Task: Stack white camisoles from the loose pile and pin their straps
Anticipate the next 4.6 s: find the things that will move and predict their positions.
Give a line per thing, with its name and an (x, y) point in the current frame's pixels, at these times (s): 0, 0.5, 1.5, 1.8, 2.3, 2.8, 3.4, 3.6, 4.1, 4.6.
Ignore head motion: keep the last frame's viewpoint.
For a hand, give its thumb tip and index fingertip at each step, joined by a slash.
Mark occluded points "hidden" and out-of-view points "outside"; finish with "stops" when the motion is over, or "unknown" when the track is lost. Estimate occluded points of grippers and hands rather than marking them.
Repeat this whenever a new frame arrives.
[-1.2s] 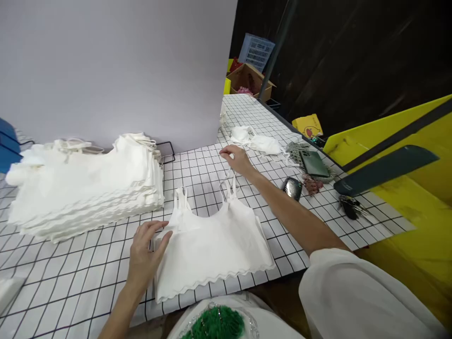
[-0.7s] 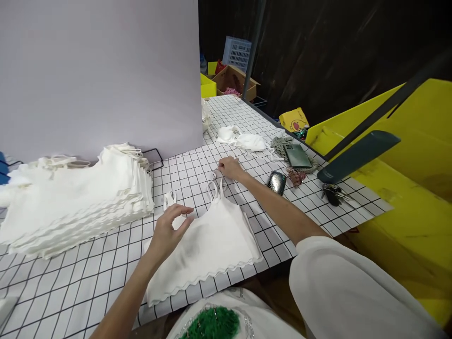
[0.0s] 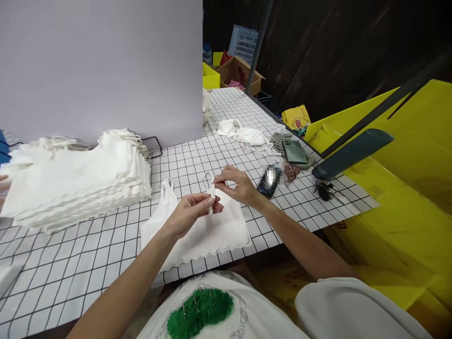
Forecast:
left hand: (215, 197)/(219, 203) (224, 248)/(225, 258) (210, 206)/(207, 210) (206, 216)/(203, 212) (204, 213)/(202, 217) (204, 213)/(203, 215) (205, 213)/(201, 217) (205, 213)/(203, 217) (204, 215)/(204, 212) (196, 221)/(198, 203)
right hand: (214, 184)/(214, 186) (235, 217)/(229, 222) (212, 203)/(214, 206) (215, 199)/(215, 200) (203, 206)/(204, 212) (203, 207)/(204, 212) (207, 206)/(210, 214) (209, 207)/(213, 216) (199, 160)/(207, 168) (220, 195)/(215, 189)

